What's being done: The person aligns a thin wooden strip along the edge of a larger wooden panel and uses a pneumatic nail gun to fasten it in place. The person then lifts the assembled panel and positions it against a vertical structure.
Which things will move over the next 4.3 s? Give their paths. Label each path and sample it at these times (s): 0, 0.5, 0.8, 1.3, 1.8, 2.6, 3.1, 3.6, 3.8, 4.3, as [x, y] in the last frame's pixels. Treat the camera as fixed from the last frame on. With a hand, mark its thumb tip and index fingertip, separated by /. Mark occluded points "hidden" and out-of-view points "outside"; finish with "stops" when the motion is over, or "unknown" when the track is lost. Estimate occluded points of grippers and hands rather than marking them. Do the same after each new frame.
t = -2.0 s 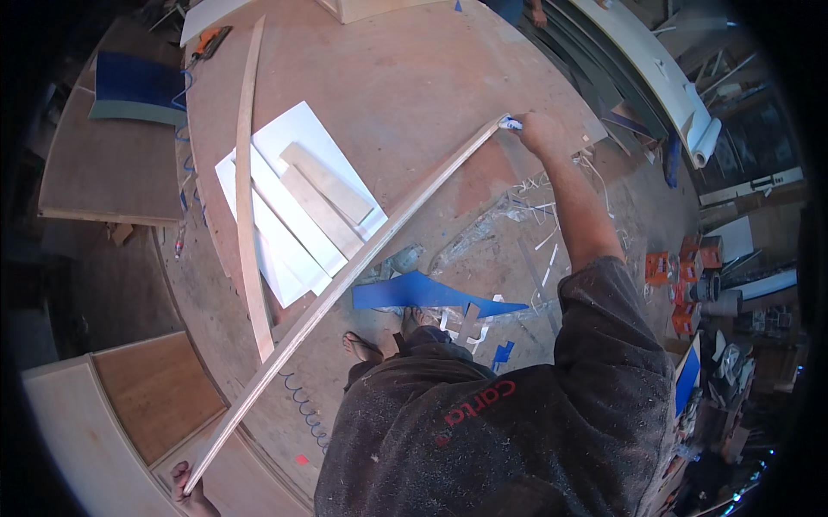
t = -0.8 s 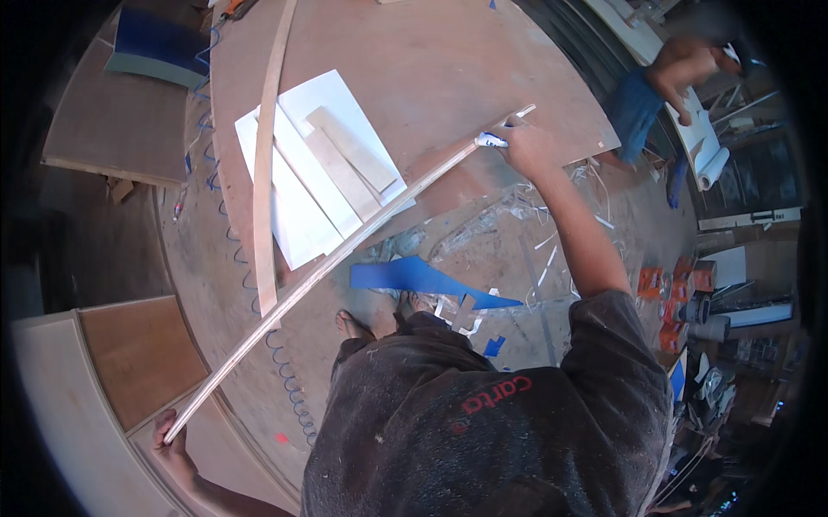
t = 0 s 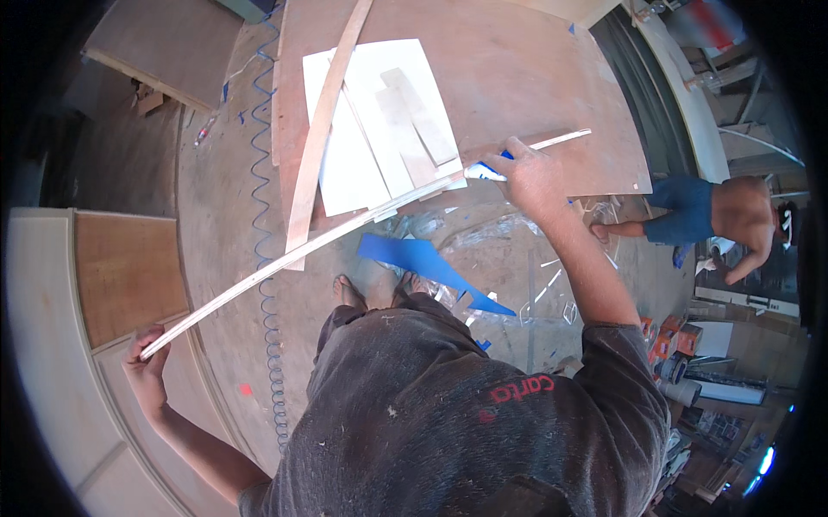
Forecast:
thick plywood strip: [375, 215] [358, 221] [348, 226] [303, 246] [260, 267] [198, 281] [177, 297] [337, 191] [425, 156] [517, 171]
blue and white glue pouch: [490, 168] [440, 185] [404, 195] [329, 214] [277, 227] [163, 267] [114, 301] [346, 208] [498, 319] [530, 485]
left hand: [164, 346]/[160, 338] [163, 345]/[158, 336] [163, 345]/[158, 339] [164, 341]/[150, 336] [160, 329]/[146, 324] [155, 312]/[143, 304] [151, 313]/[140, 301] [202, 276]/[203, 260] [233, 253]/[242, 241] [350, 290]/[351, 267]
right hand: [503, 172]/[486, 160] [457, 184]/[431, 174] [419, 197]/[396, 184] [345, 207]/[320, 205] [291, 233]/[268, 218] [176, 275]/[157, 261] [127, 306]/[109, 292] [321, 175]/[346, 155] [517, 303]/[514, 307] [545, 497]/[533, 486]

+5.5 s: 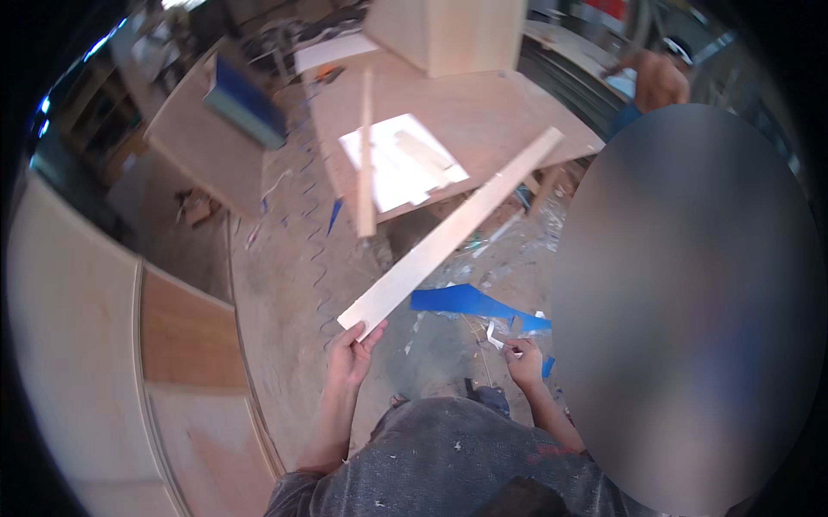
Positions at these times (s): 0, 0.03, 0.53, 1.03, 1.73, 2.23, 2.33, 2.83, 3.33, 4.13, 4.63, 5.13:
thick plywood strip: [450, 234] [445, 240] [366, 209] [289, 179] [290, 148] [289, 136] [296, 134] [312, 124] [330, 129] [361, 137] [361, 134] [359, 129]
long thin wooden strip: [366, 149] [366, 149] [366, 149] [366, 149] [366, 149] [366, 149] [366, 149] [378, 140] [370, 109] [356, 115] [364, 110] [365, 107]
left hand: [355, 324]/[360, 311] [348, 333]/[354, 320] [268, 360]/[271, 342] [229, 268]/[228, 258] [226, 185]/[229, 178] [229, 170]/[232, 162] [237, 172]/[240, 163] [263, 168]/[265, 162] [292, 177]/[294, 168] [334, 183]/[335, 176] [340, 187]/[338, 185] [336, 186]/[335, 186]
right hand: [506, 349]/[508, 342] [501, 349]/[502, 344] [335, 233]/[330, 231] [273, 174]/[271, 173] [273, 130]/[270, 128] [305, 164]/[312, 165] [329, 174]/[339, 173] [386, 189]/[399, 184] [356, 175]/[356, 182] [334, 173]/[336, 177] [344, 181]/[346, 185] [348, 184]/[349, 186]

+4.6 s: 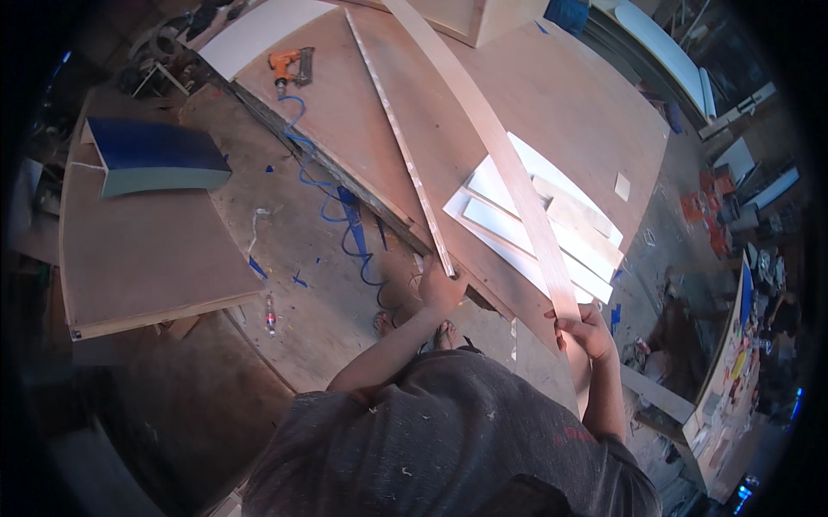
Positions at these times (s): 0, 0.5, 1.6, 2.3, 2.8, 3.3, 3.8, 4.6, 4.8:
thick plywood strip: [402, 149] [395, 141] [418, 115] stops
long thin wooden strip: [511, 168] [506, 158] [386, 180] [298, 248] [207, 86] [110, 123] [140, 85] [284, 8] [377, 23]
orange pneumatic nail gun: [290, 66] [290, 66] [290, 66] [290, 66] [290, 66] [290, 66] [304, 70] [291, 159] [347, 233]
left hand: [460, 271]/[446, 264] [449, 269]/[440, 265] [389, 309]/[363, 273] [281, 256]/[278, 225] [201, 137]/[186, 125] [144, 147]/[135, 142] [165, 120]/[160, 111] [232, 114]/[241, 96] [279, 130]/[289, 114]
right hand: [559, 325]/[548, 319] [556, 320]/[545, 313] [503, 307]/[505, 306] [381, 300]/[392, 268] [353, 176]/[355, 177] [288, 100]/[294, 94] [291, 94]/[298, 79] [284, 203]/[307, 179] [331, 280]/[363, 259]

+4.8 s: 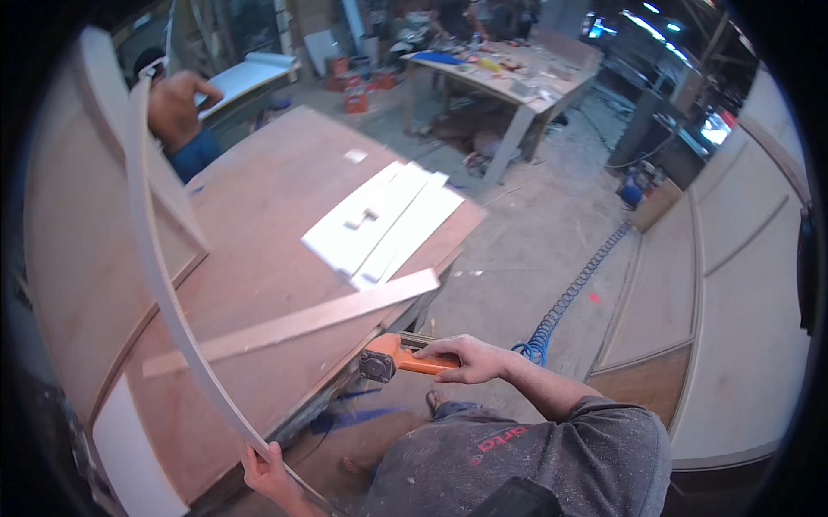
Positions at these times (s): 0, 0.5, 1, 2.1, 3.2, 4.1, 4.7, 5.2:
thick plywood strip: [304, 322] [304, 322] [304, 322] [291, 334] [333, 313] [320, 318] [332, 308] hidden
long thin wooden strip: [175, 317] [248, 260] [246, 319] [319, 326] [277, 287] [339, 316] [345, 299] [336, 314]
orange pneumatic nail gun: [404, 358] [460, 267] [405, 214] [392, 202] stops
left hand: [272, 443]/[253, 433] [285, 405]/[264, 397] [291, 422]/[258, 416] [306, 400]/[277, 380] [238, 348]/[221, 322] [256, 366]/[247, 341] [265, 349]/[258, 324] [263, 352]/[259, 326]
right hand: [441, 382]/[420, 356] [478, 303]/[471, 275] [426, 236]/[413, 222] [437, 295]/[414, 285] [447, 265]/[444, 265] [453, 269]/[446, 263] [463, 251]/[446, 264] [452, 262]/[443, 272]

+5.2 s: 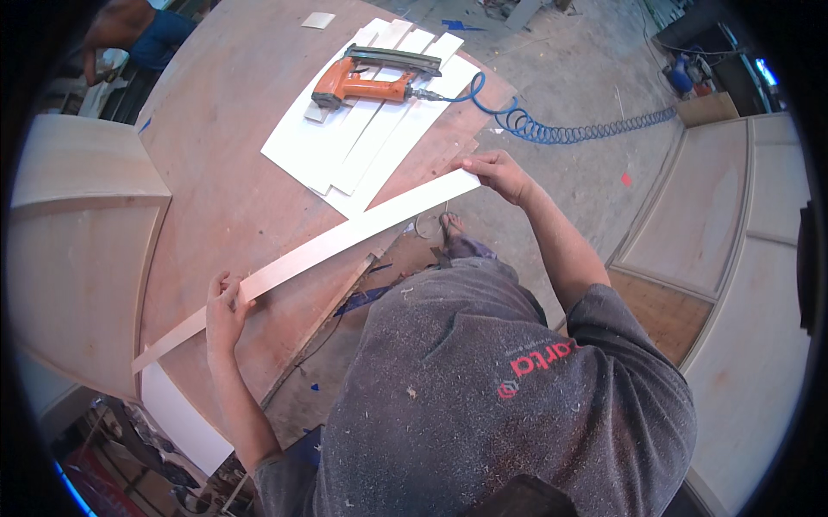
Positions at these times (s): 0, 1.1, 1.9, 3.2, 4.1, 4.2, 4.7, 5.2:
thick plywood strip: hidden [304, 260] [313, 261] [330, 232] stops
long thin wooden strip: [317, 249] [276, 270] [302, 254] [333, 245] stops
left hand: [252, 305]/[240, 278] [275, 288]/[262, 266] [284, 288]/[257, 255] [412, 222]/[411, 189] [410, 224]/[409, 191] stops
right hand: [464, 161]/[453, 167] [484, 147]/[470, 152] [484, 153]/[474, 156] [467, 180]/[457, 168] [464, 185]/[461, 172] [465, 187]/[462, 175] [468, 193]/[469, 189] [470, 185]/[469, 187]

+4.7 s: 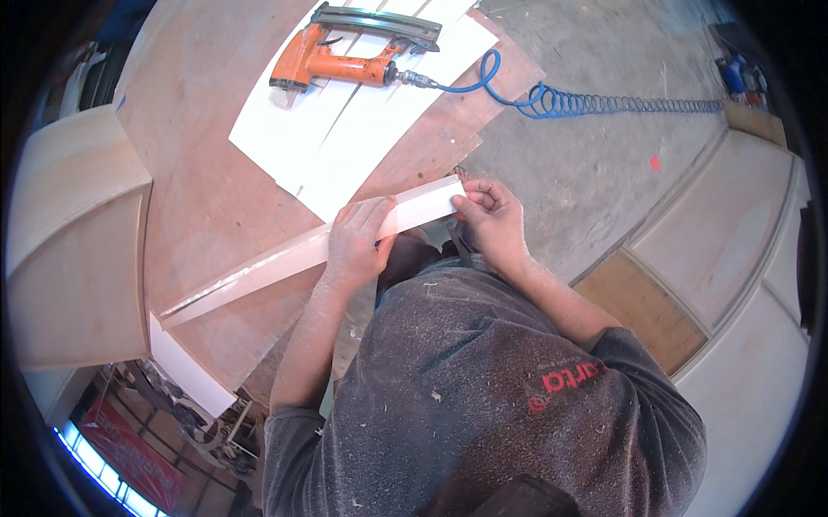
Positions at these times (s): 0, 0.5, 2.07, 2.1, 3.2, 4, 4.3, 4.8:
thick plywood strip: [305, 235] [305, 237] [307, 243] [307, 241] [279, 257] [290, 253] [299, 245] [301, 241]
long thin wooden strip: [308, 252] [306, 253] [306, 261] [306, 259] [287, 271] [292, 267] [300, 261] [303, 258]
left hand: [391, 234]/[392, 201] [389, 234]/[392, 197] [406, 223]/[423, 181] [406, 222]/[424, 180] [417, 202]/[417, 162] [420, 194]/[421, 157] [415, 204]/[417, 162] [421, 202]/[420, 163]
right hand: [458, 197]/[461, 190] [460, 190]/[461, 187] [455, 185]/[455, 180] [455, 184]/[455, 180] [453, 161]/[452, 160] [458, 159]/[461, 155] [451, 162]/[457, 159] [466, 113]/[470, 103]

